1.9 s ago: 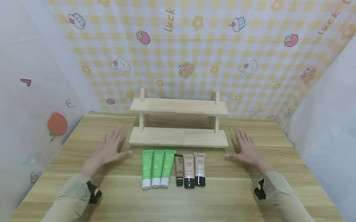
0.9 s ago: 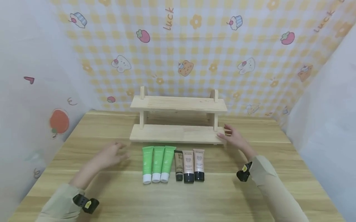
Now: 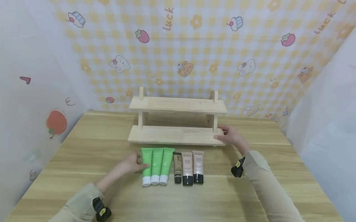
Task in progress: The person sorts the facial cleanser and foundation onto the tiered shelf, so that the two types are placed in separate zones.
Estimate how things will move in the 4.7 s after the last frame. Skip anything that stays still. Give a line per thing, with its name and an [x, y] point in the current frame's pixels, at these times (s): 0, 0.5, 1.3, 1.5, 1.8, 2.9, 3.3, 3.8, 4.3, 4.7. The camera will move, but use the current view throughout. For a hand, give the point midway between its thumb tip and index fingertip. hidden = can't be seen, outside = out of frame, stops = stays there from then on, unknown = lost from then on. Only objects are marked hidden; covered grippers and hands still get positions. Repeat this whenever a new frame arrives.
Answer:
green facial cleanser tube: [147, 166] [147, 166] [143, 165] [145, 162] [151, 158] [170, 140] [174, 135] [172, 133] [176, 128] [181, 125]
left hand: [142, 163] [146, 169] [140, 166] [142, 162] [147, 158] [166, 139] [170, 134] [169, 132] [172, 129] [178, 125]

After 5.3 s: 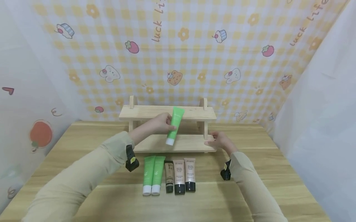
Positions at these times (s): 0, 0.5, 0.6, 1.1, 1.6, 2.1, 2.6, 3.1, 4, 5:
green facial cleanser tube: [175, 125] [179, 116] [180, 114] [184, 104] [188, 98] [195, 99] stops
left hand: [172, 125] [176, 116] [177, 115] [182, 104] [186, 97] [192, 98] [191, 102] [182, 108] [168, 117] [153, 138]

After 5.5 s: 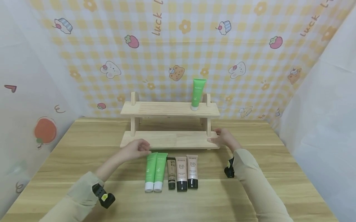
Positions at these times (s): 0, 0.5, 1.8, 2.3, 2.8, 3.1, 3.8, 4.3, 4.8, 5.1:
green facial cleanser tube: [150, 171] [150, 171] [152, 171] [151, 169] [152, 167] [154, 163] [158, 145] [163, 137] [165, 128] [165, 122]
left hand: [147, 151] [143, 161] [150, 173] [149, 172] [149, 170] [150, 163] [155, 145] [159, 138] [162, 128] [161, 122]

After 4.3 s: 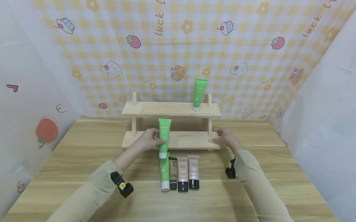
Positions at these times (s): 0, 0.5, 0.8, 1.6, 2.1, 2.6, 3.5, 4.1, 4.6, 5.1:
green facial cleanser tube: [164, 138] [167, 128] [167, 123] [170, 106] [171, 96] stops
left hand: [161, 138] [164, 128] [163, 122] [166, 106] [169, 97] [171, 95] [165, 101] [161, 111] [159, 123] [158, 137]

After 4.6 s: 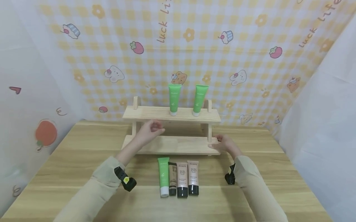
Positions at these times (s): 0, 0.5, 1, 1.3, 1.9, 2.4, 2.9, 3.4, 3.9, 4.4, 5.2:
green facial cleanser tube: [164, 176] [164, 176] [164, 176] [164, 176] [164, 177] [165, 177] [165, 177] [163, 177] [160, 174] [159, 164] [155, 143]
left hand: [160, 127] [158, 141] [157, 155] [155, 164] [158, 170] [163, 179] [162, 181] [160, 181] [157, 178] [156, 167] [151, 144]

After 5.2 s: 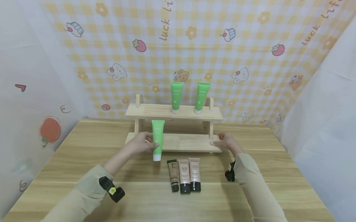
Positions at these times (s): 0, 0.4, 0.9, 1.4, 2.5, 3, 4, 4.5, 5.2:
green facial cleanser tube: [157, 140] [154, 131] [151, 121] [146, 110] [148, 96] stops
left hand: [153, 142] [150, 134] [147, 124] [142, 113] [144, 97] [142, 100] [156, 157] [166, 172] [173, 175]

